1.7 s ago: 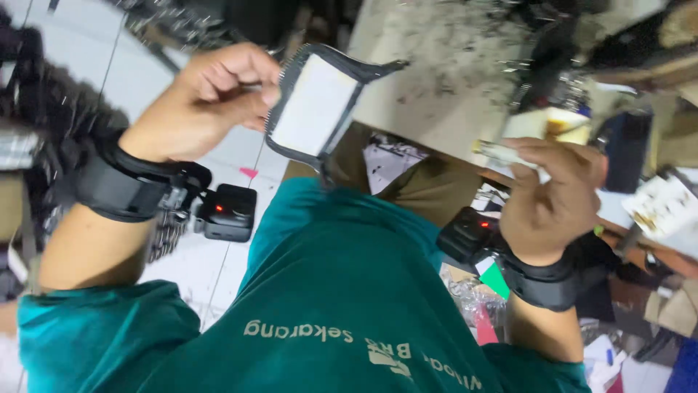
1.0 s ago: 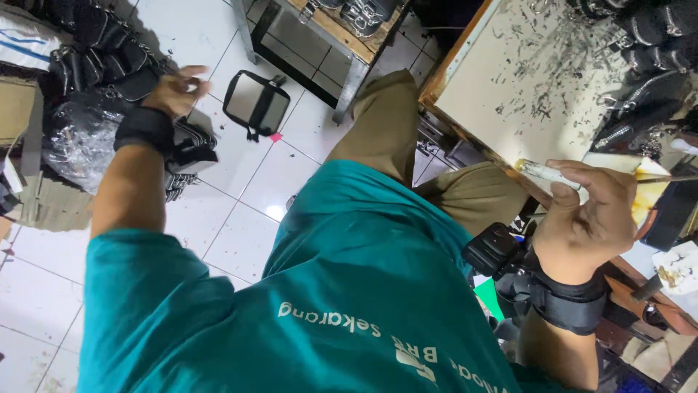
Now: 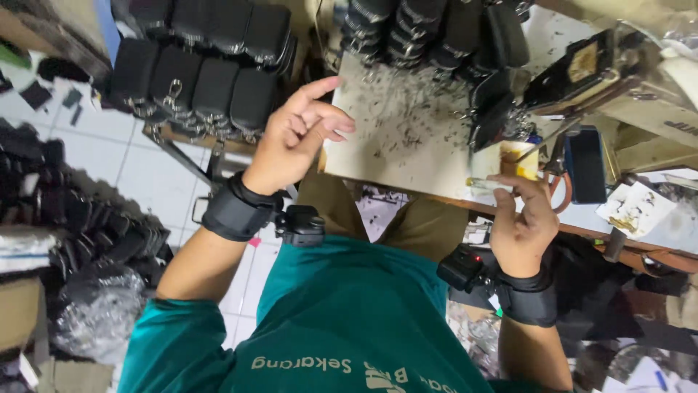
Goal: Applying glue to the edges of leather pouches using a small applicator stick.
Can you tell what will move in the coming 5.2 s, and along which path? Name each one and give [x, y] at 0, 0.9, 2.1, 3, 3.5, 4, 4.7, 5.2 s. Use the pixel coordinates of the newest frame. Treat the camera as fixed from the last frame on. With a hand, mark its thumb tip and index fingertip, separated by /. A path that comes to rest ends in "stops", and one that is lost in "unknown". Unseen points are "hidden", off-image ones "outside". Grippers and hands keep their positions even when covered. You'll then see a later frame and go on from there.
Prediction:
black zippered leather pouch with white lining: [492, 115] [492, 115] [491, 105] [486, 131] [479, 125] [469, 118] [478, 122] [493, 127]
small white glue applicator stick: [490, 184] [531, 184] [585, 182] [520, 170] [504, 158] [460, 182] [540, 125] [558, 140]
left hand: [335, 121]/[338, 79] [415, 120]/[434, 107] [472, 104]/[475, 95] [479, 125]/[463, 98] [499, 117]/[458, 91] [489, 108]/[459, 84] [477, 116]/[458, 84] [497, 143]/[475, 78]
right hand: [502, 188]/[503, 182] [543, 189]/[547, 181] [598, 201]/[581, 190] [471, 172]/[507, 169] [459, 169]/[491, 162] [425, 187]/[437, 180] [454, 164]/[541, 132] [472, 167]/[569, 145]

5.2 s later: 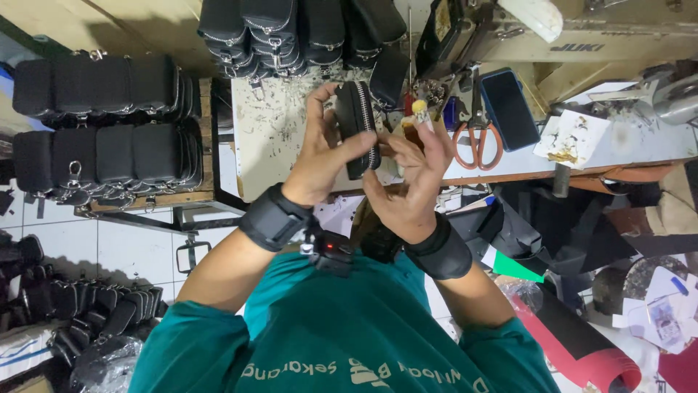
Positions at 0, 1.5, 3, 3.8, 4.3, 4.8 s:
black zippered leather pouch with white lining: [357, 128] [368, 129] [367, 127] [369, 159] [350, 161] [347, 196]
small white glue applicator stick: [423, 118] [439, 107] [440, 112] [458, 105] [432, 126] [422, 110]
left hand: [374, 138]/[340, 86] [356, 165]/[350, 103] [271, 94]/[299, 108] [279, 124]/[286, 102] [327, 142]/[333, 130] [333, 142]/[334, 137]
right hand: [366, 166]/[430, 120] [402, 144]/[445, 103] [420, 138]/[453, 107] [420, 137]/[471, 103] [402, 147]/[422, 126] [404, 142]/[423, 111]

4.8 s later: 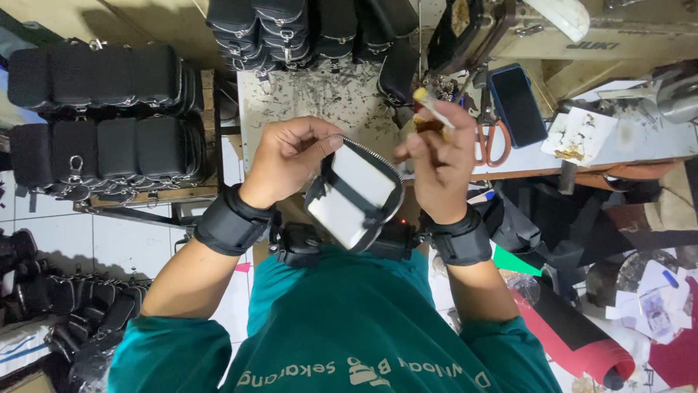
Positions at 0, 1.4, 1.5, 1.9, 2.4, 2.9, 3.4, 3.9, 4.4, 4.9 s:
black zippered leather pouch with white lining: [354, 194] [351, 132] [346, 139] [354, 143] [328, 151] [318, 155] [321, 156] [321, 155] [323, 156] [335, 157]
small white glue applicator stick: [433, 108] [442, 85] [428, 87] [409, 100] [452, 142] [439, 143] [439, 146] [454, 150] [503, 116] [380, 163]
left hand: [341, 139]/[343, 134] [322, 153]/[329, 131] [324, 149]/[330, 127] [342, 142]/[346, 129] [316, 159]/[319, 144] [305, 164]/[308, 146] [305, 167]/[312, 145] [306, 166]/[310, 142] [308, 167]/[310, 149] [317, 170]/[319, 153]
right hand: [413, 140]/[434, 109] [400, 121]/[448, 82] [382, 139]/[429, 85] [366, 168]/[410, 94] [457, 139]/[458, 139] [438, 141]/[438, 132] [436, 142]/[437, 134] [455, 145]/[452, 135] [518, 110]/[520, 105] [376, 165]/[376, 160]

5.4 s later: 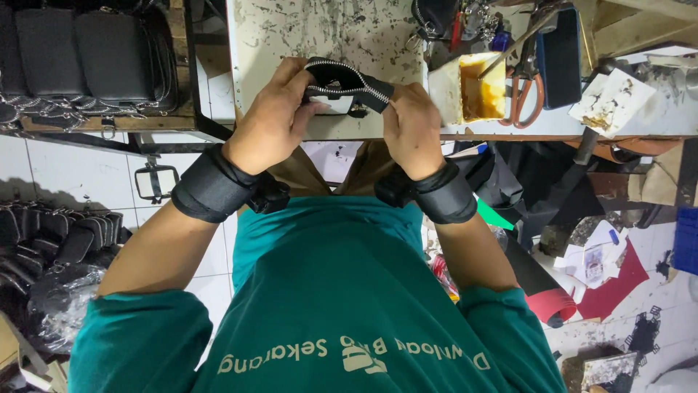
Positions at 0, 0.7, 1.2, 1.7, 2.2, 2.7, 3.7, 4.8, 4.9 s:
black zippered leather pouch with white lining: [344, 87] [344, 87] [343, 85] [343, 86] [341, 83] [326, 76] [313, 65] [357, 71] [359, 73]
small white glue applicator stick: hidden hidden hidden [373, 111] [410, 101] [455, 89] [486, 86] [379, 137] [384, 123]
left hand: [320, 102]/[321, 79] [319, 101]/[322, 78] [320, 100]/[322, 74] [319, 100]/[321, 74] [316, 97]/[321, 65] [311, 85]/[303, 58] [276, 36]/[325, 32] [335, 24]/[363, 67] [337, 34]/[360, 71]
right hand: [391, 107]/[382, 97] [393, 106]/[385, 109] [388, 104]/[396, 119] [371, 110]/[384, 120] [376, 101]/[364, 92] [461, 94]/[458, 80] [492, 75]/[494, 63] [399, 138]/[384, 117] [402, 122]/[398, 115]

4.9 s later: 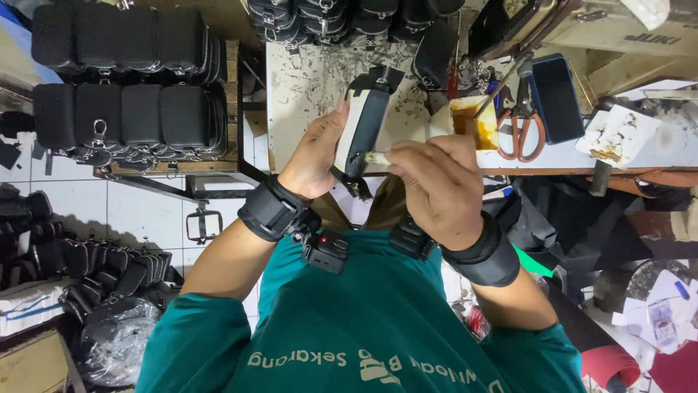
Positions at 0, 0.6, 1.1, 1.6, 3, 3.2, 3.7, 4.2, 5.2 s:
black zippered leather pouch with white lining: [364, 128] [368, 135] [369, 137] [357, 136] [375, 138] [376, 141] [381, 146] [388, 141] [381, 145]
small white glue applicator stick: [378, 158] [360, 176] [382, 166] [479, 134] [502, 125] [550, 115] [428, 125] [426, 133] [409, 147]
left hand: [346, 102]/[365, 126] [356, 97]/[368, 132] [356, 110]/[372, 141] [344, 108]/[365, 131] [367, 105]/[377, 129] [372, 102]/[379, 127] [375, 115]/[375, 140] [386, 111]/[391, 147] [377, 112]/[380, 148]
right hand: [393, 158]/[387, 152] [375, 182]/[367, 176] [400, 168]/[394, 162] [483, 128]/[483, 127] [496, 130]/[493, 119] [573, 108]/[569, 91] [434, 123]/[431, 110] [438, 137]/[435, 125] [419, 146]/[413, 140]

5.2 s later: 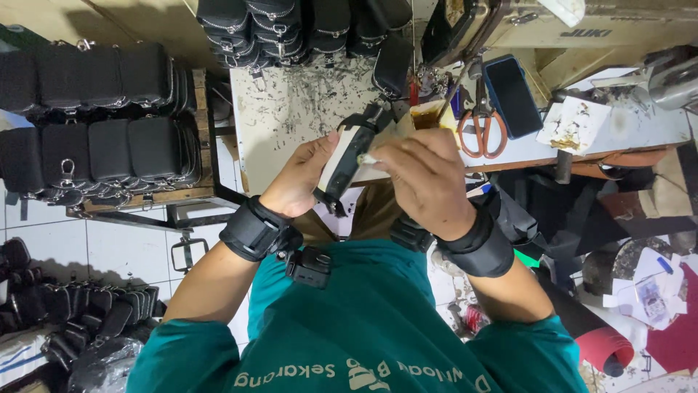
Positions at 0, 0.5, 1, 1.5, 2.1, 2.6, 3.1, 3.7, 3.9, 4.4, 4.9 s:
black zippered leather pouch with white lining: [348, 159] [346, 160] [345, 156] [316, 144] [319, 167] [320, 169] [324, 170] stops
small white glue applicator stick: [370, 159] [367, 151] [428, 99] [422, 110] [446, 137] [449, 146] [434, 163] hidden hidden hidden hidden
left hand: [340, 130]/[347, 162] [338, 134]/[347, 160] [330, 144]/[338, 134] [324, 167]/[313, 123] [324, 182]/[318, 157] stops
right hand: [379, 158]/[372, 152] [375, 149]/[369, 138] [451, 109]/[439, 106] [459, 111]/[449, 105] [448, 132]/[445, 131] [452, 138]/[451, 133] [441, 159]/[436, 148] [371, 168]/[350, 154] [364, 165]/[356, 162] [373, 169]/[354, 157] [368, 165]/[352, 155]

